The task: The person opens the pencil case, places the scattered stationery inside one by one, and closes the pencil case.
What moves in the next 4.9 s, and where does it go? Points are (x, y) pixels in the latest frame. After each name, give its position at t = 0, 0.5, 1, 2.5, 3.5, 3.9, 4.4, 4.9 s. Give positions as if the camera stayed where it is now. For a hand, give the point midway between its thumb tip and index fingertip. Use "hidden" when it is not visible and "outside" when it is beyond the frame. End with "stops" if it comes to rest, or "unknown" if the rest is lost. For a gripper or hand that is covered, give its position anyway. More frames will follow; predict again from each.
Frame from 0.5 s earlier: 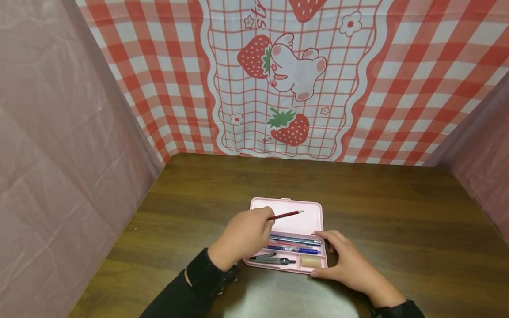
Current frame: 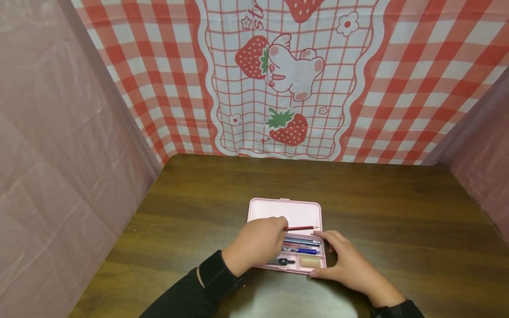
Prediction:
red pencil: (291, 229) (296, 238) (294, 242) (286, 244) stops
left hand: (290, 232) (295, 239) (293, 239) (279, 227) (257, 196) (265, 198) (268, 195) (269, 201)

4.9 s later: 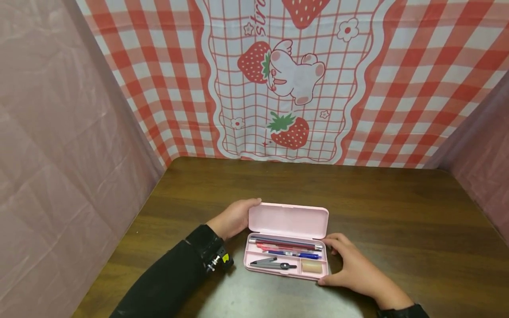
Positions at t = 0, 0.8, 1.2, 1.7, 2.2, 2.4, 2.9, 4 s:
pink pencil case: (287, 243) (288, 253) stops
left hand: (270, 203) (277, 231) (284, 248) (287, 257) (286, 256) (286, 257) (287, 257) (256, 245)

